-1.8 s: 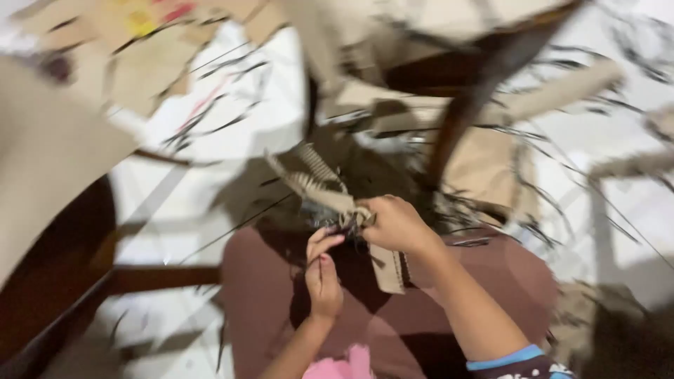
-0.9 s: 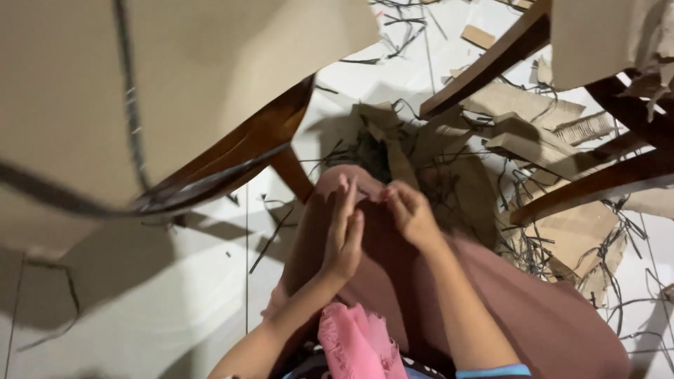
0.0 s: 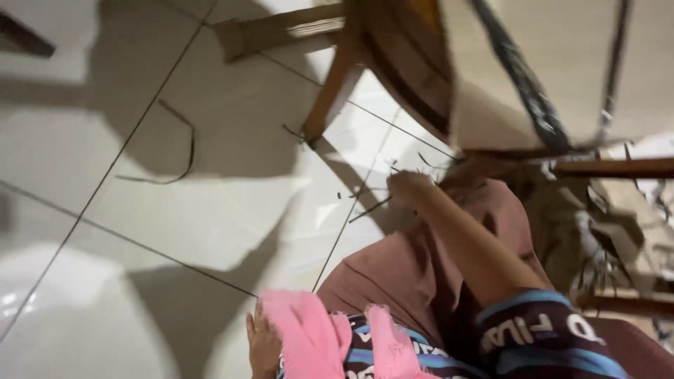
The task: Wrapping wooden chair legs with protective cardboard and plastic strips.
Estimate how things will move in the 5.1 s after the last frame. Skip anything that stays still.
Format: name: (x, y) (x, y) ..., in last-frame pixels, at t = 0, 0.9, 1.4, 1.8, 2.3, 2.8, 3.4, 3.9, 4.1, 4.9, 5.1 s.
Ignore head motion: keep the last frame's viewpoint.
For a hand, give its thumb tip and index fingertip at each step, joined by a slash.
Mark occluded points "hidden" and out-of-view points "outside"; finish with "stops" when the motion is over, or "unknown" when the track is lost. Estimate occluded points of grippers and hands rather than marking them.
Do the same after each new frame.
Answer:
black plastic strip: (374, 207) (362, 222) (402, 218) (593, 259) (514, 287) (503, 287) (490, 211) hidden hidden hidden hidden
left hand: (281, 326)/(280, 306) (290, 328)/(284, 318) (291, 325)/(281, 319) (283, 314)/(277, 314) (358, 367)/(360, 359) (370, 361)/(362, 351) (387, 236)/(381, 224) (483, 186)/(448, 167) (472, 178)/(458, 170) (470, 183)/(459, 181) (469, 184)/(457, 184)
right hand: (400, 200)/(397, 196) (376, 210)/(377, 205) (405, 225)/(402, 221) (579, 289)/(582, 277) (506, 296)/(516, 289) (513, 292)/(522, 289) (500, 221)/(492, 200) (494, 309)/(496, 312) (489, 295)/(481, 272) (474, 317)/(477, 303) (484, 301)/(476, 265)

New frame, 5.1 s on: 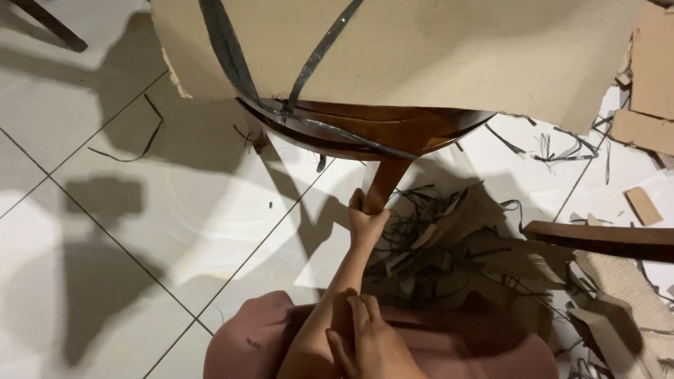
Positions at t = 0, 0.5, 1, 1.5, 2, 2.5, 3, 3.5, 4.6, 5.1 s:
torn cardboard piece: hidden hidden hidden hidden hidden hidden (363, 283) (363, 283) (404, 250) (374, 255)
left hand: (386, 213)/(366, 208) (383, 225)/(370, 215) (376, 239)/(366, 224) (380, 247)/(370, 237) (383, 246)/(371, 237) (380, 258)/(354, 238) outside (320, 303)/(311, 284) (414, 275)/(377, 283) (363, 285)/(355, 276)
right hand: (327, 330)/(345, 292) (323, 367)/(340, 365) outside/(334, 338) outside/(341, 352) outside (360, 304)/(371, 302) (416, 305)/(411, 296) (402, 287)/(400, 268) (433, 249)/(447, 247) (459, 258)/(467, 256)

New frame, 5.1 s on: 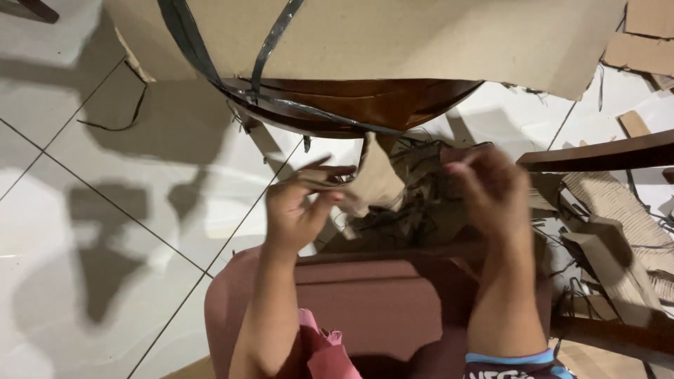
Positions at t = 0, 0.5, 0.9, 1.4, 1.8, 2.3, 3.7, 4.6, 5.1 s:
bundle of cardboard scraps and strips: (427, 174) (427, 174) (444, 158) (442, 151) stops
black plastic strip: hidden hidden hidden hidden hidden (421, 198) (397, 202) (419, 169) (432, 151)
torn cardboard piece: (369, 184) (325, 196) (313, 203) (332, 210) (339, 212) (368, 190) (371, 194) (371, 171) (367, 176)
left hand: (355, 195)/(348, 191) (299, 189)/(301, 185) (285, 193)/(291, 188) (299, 204)/(306, 206) (319, 194)/(326, 199) (313, 175)/(314, 182) (348, 184)/(351, 190) (353, 164)/(324, 154) (360, 174)/(315, 142)
right hand: (449, 173)/(458, 171) (357, 227)/(367, 195) (435, 191)/(444, 191) (395, 222)/(391, 211) (352, 235)/(354, 217) (433, 201)/(437, 204) (388, 206)/(389, 166) (381, 173)/(398, 171) (435, 151)/(424, 149)

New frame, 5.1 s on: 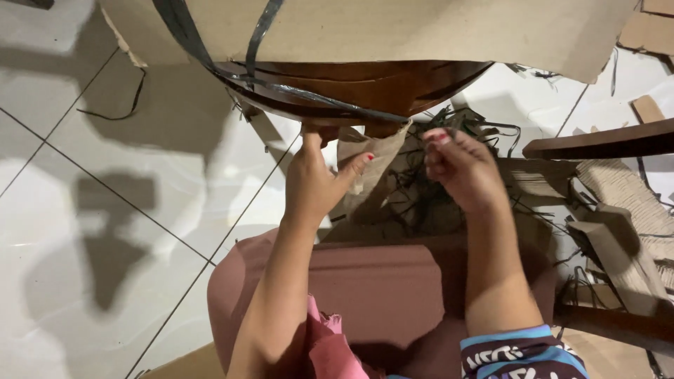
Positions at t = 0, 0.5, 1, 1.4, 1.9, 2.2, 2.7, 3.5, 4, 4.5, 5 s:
black plastic strip: (437, 137) (431, 177) (407, 179) (431, 184) (430, 131) (416, 128) (364, 144) (286, 168) (299, 163) (373, 161) (409, 172)
torn cardboard piece: (371, 163) (378, 171) (385, 154) (374, 173) (371, 163) (377, 163) (373, 155) (371, 159) (365, 159) (370, 152) (373, 162)
left hand: (363, 161)/(317, 128) (380, 178)/(367, 166) (398, 184)/(383, 184) (388, 176)/(368, 152) (354, 151)/(344, 151) (359, 146)/(345, 147) (362, 138)/(350, 115) (348, 142)/(324, 133) (316, 175)/(326, 153) (400, 197)/(391, 199) (369, 159)/(377, 147)
right hand: (441, 136)/(429, 135) (506, 128)/(494, 131) (441, 172)/(425, 179) (475, 206)/(489, 230) (438, 139)/(436, 137) (411, 137)/(411, 134) (373, 154)/(380, 131) (364, 145)/(410, 109) (367, 137)/(409, 151) (382, 164)/(404, 159) (404, 150)/(383, 156)

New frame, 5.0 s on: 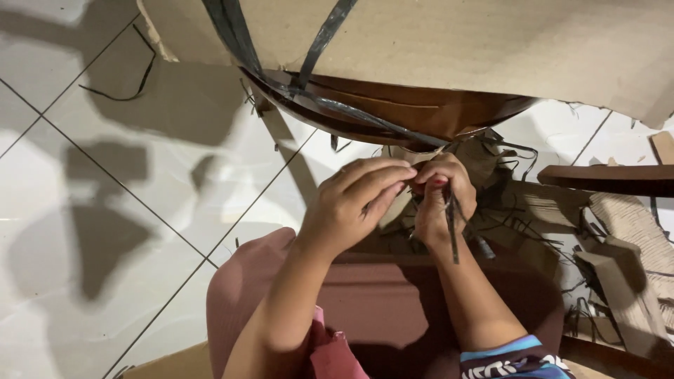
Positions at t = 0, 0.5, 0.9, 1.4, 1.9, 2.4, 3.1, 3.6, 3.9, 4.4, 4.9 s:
black plastic strip: (444, 200) (439, 178) (430, 186) (429, 176) (419, 184) (428, 171) (420, 176) (423, 174) (431, 172) (420, 173) (413, 180)
torn cardboard piece: (405, 184) (409, 190) (411, 162) stops
left hand: (402, 181)/(415, 170) (425, 170)/(431, 165) (424, 177)/(434, 172) (416, 172)/(434, 170) (411, 174)/(427, 166) (408, 176)/(416, 169) (420, 173)/(423, 169) (419, 173)/(424, 169) (410, 177)/(417, 172) (416, 174)/(423, 171) (420, 180)/(426, 183)
right hand: (442, 177)/(413, 177) (438, 196)/(434, 195) (414, 207)/(409, 197) (433, 177)/(452, 173) (445, 194)/(445, 198) (527, 210)/(544, 165) (429, 194)/(432, 193) (426, 186)/(427, 186) (446, 278)/(449, 274) (434, 169)/(428, 166) (421, 169)/(429, 172)

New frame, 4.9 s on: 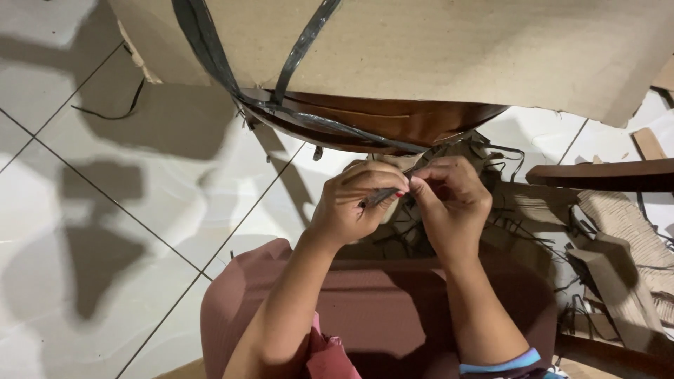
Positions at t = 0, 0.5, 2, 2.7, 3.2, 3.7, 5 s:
black plastic strip: (400, 184) (411, 178) (401, 192) (422, 186) (421, 184) (433, 180) (418, 171)
torn cardboard piece: (392, 168) (393, 168) (389, 185) (389, 179) (392, 183) (406, 171) hidden
left hand: (406, 184)/(411, 187) (408, 200)/(410, 201) (375, 189)/(380, 205) (339, 166)/(330, 158) (400, 177)/(409, 179) (417, 176)/(417, 175) (424, 176)/(420, 176)
right hand: (408, 174)/(416, 176) (419, 190)/(412, 178) (414, 211)/(400, 217) (421, 164)/(410, 167) (427, 158)/(407, 166) (450, 199)/(440, 205) (434, 173)/(427, 179)

